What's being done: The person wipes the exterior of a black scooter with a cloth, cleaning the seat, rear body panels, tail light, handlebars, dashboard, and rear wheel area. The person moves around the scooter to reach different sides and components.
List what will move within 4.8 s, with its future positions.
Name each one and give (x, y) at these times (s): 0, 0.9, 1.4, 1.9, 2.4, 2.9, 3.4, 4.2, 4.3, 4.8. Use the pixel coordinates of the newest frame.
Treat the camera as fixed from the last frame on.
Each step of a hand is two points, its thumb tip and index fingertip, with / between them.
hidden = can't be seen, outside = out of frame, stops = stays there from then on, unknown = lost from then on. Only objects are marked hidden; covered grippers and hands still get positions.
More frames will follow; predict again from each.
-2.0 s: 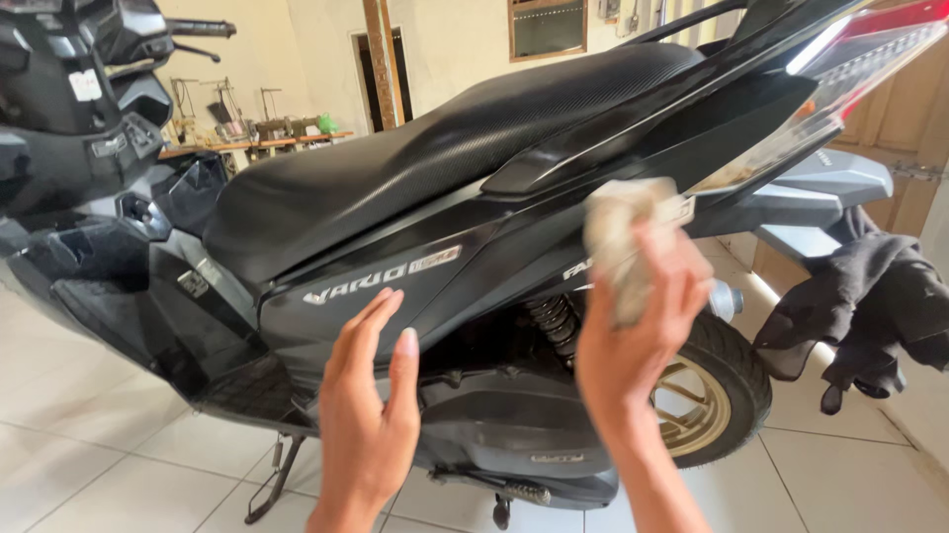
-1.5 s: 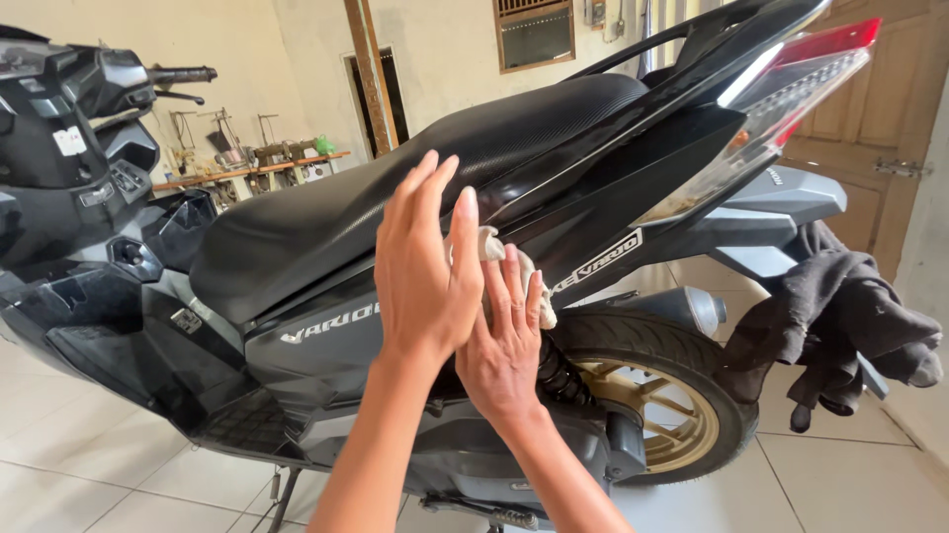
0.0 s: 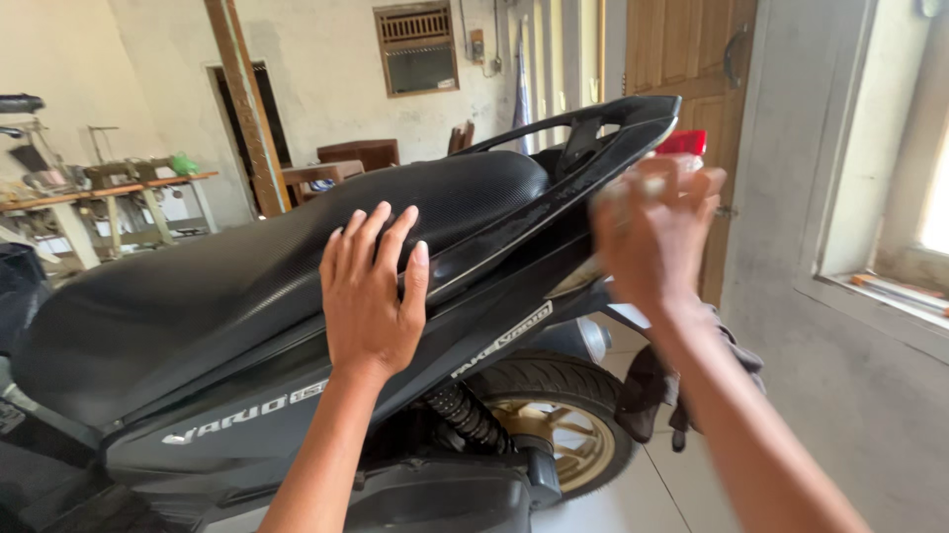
beige cleaning cloth: (623, 200) (638, 198) (609, 237) (678, 148) (619, 240) (672, 200) (614, 235) (466, 327) (435, 344) (375, 367)
left hand: (420, 248)/(409, 208) (544, 208)/(511, 189) (549, 202)/(516, 182) (556, 207)/(521, 188) (557, 206)/(520, 187) (561, 213)/(527, 199) (549, 245)/(518, 198) (321, 415)/(259, 361) (303, 430)/(245, 379) (261, 457)/(224, 406)
right hand: (615, 193)/(625, 186) (638, 194)/(630, 191) (603, 279)/(577, 239) (677, 148)/(667, 150) (583, 277)/(570, 243) (675, 198)/(663, 169) (555, 281)/(556, 249) (401, 363)/(450, 307) (366, 396)/(413, 338) (354, 418)/(347, 381)

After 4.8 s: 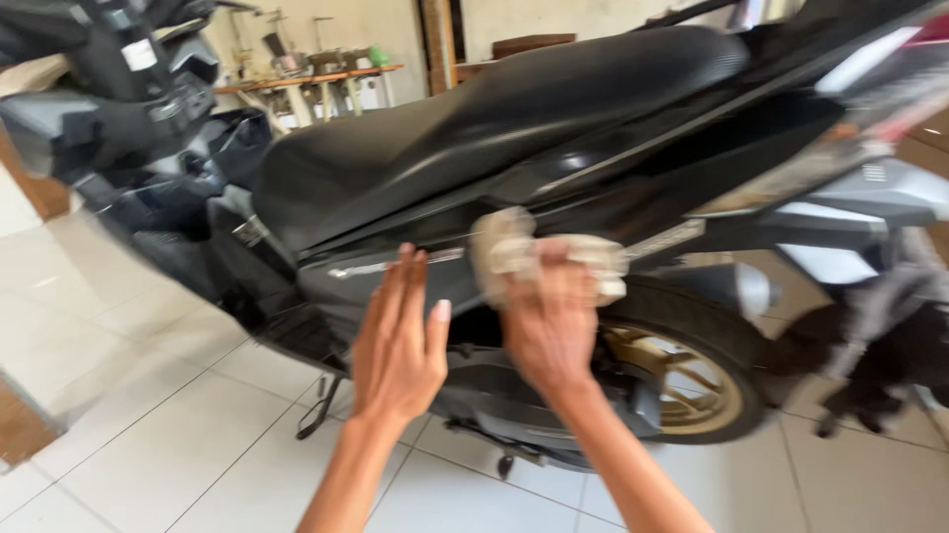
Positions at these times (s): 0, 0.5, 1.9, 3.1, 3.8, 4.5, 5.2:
beige cleaning cloth: (541, 259) (479, 266) (466, 256) (844, 174) outside outside outside
left hand: (439, 304)/(417, 255) (395, 313)/(385, 265) (391, 334)/(374, 281) (567, 326)/(528, 258) (848, 300)/(843, 208) (917, 184)/(876, 94) outside
right hand: (512, 300)/(514, 264) (440, 290)/(446, 251) (440, 296)/(422, 250) (769, 224)/(781, 170) (937, 187)/outside outside outside

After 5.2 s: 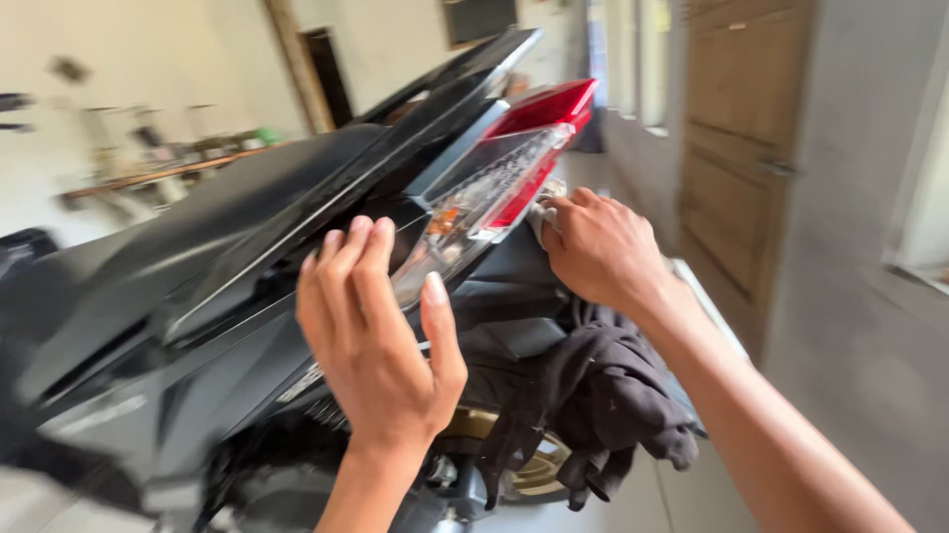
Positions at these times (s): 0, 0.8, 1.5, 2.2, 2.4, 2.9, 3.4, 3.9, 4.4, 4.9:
beige cleaning cloth: (549, 203) (532, 208) (554, 228) (536, 143) (531, 137) (557, 170) (555, 166) (572, 134) (553, 232) (574, 275)
left hand: (433, 280)/(382, 222) (460, 284)/(411, 239) (615, 158)/(583, 115) (598, 159)/(549, 137) (599, 163)/(547, 137) (593, 177)/(545, 139) (570, 162)/(551, 135) (574, 151)/(558, 130) (540, 278)/(537, 253) (532, 326)/(528, 309)
right hand: (553, 228)/(561, 231) (541, 225)/(545, 228) (552, 231)/(562, 241) (547, 126)/(504, 159) (528, 108)/(491, 147) (570, 163)/(537, 172) (542, 217)/(539, 195) (583, 123)/(546, 126) (569, 249)/(560, 221) (614, 303)/(583, 272)

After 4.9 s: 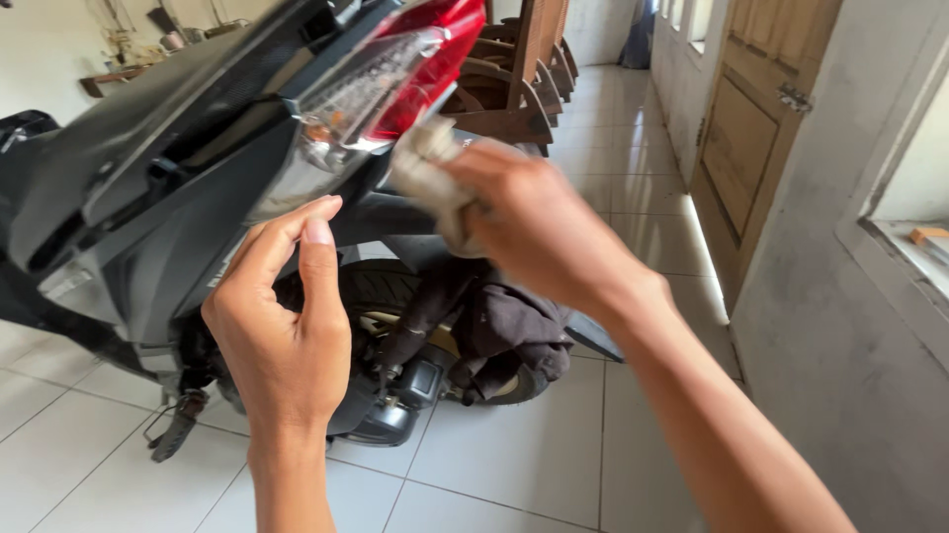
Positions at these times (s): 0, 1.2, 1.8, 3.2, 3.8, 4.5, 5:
beige cleaning cloth: (433, 175) (577, 267) (582, 264) (587, 286) (598, 302) (624, 283) (614, 285)
left hand: (315, 215)/(333, 199) (528, 210)/(521, 176) (538, 197)/(534, 165) (484, 187)/(479, 156) (458, 186)/(454, 156) (584, 246)/(576, 201) (590, 305)/(592, 229)
right hand: (480, 212)/(443, 171) (564, 296)/(571, 259) (563, 294)/(567, 258) (582, 316)/(586, 284) (593, 330)/(598, 296) (616, 306)/(623, 281) (546, 299)/(575, 261)

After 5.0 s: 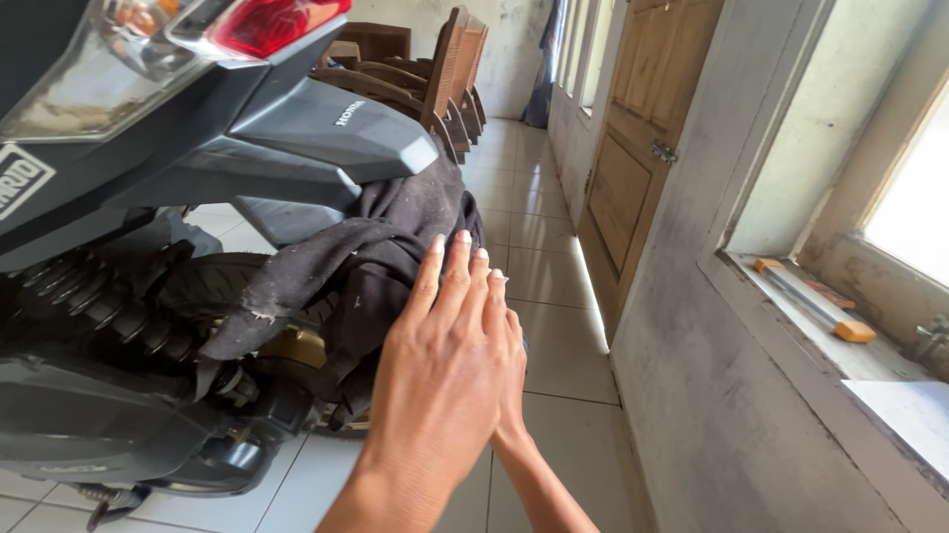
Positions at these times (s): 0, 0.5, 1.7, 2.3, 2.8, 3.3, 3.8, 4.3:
beige cleaning cloth: (513, 318) (503, 320) (458, 282) (497, 271) (240, 169) (11, 123) (73, 87) (36, 137)
left hand: (494, 342)/(493, 262) (441, 358)/(438, 260) (442, 365)/(381, 270) (420, 343)/(407, 297) (61, 367)/outside outside outside outside
right hand: (446, 337)/(475, 296) (500, 342)/(501, 317) (439, 311)/(445, 281) (463, 287)/(467, 273) (247, 230)/(239, 192) outside (59, 122)/(34, 59) outside

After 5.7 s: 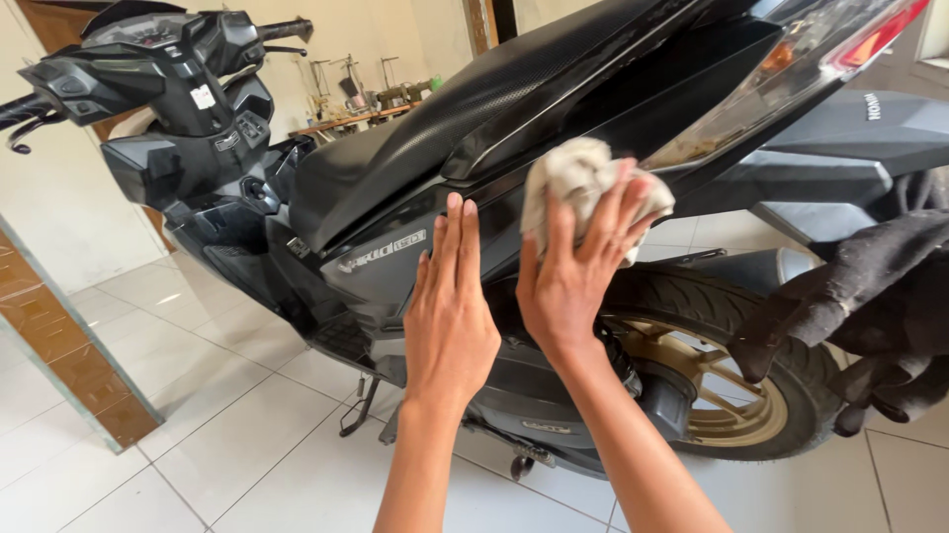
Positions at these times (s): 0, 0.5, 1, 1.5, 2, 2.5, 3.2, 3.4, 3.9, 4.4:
beige cleaning cloth: (590, 195) (667, 144) (551, 229) (685, 141) (558, 225) (624, 157) (721, 108) (668, 131) (644, 150) (780, 85)
left hand: (461, 287)/(464, 205) (449, 294)/(465, 206) (461, 285)/(470, 210) (447, 298)/(467, 209) (465, 280)/(475, 209) (471, 283)/(461, 213) (475, 270)/(451, 200) (477, 272)/(451, 203) (478, 283)/(456, 210) (482, 285)/(457, 214)
right hand: (536, 226)/(553, 185) (602, 192)/(634, 141) (514, 265)/(515, 242) (616, 188)/(647, 132) (531, 265)/(518, 226) (578, 201)/(588, 146) (657, 151)/(696, 79) (606, 174)/(633, 110) (590, 169)/(625, 131) (712, 107)/(747, 54)

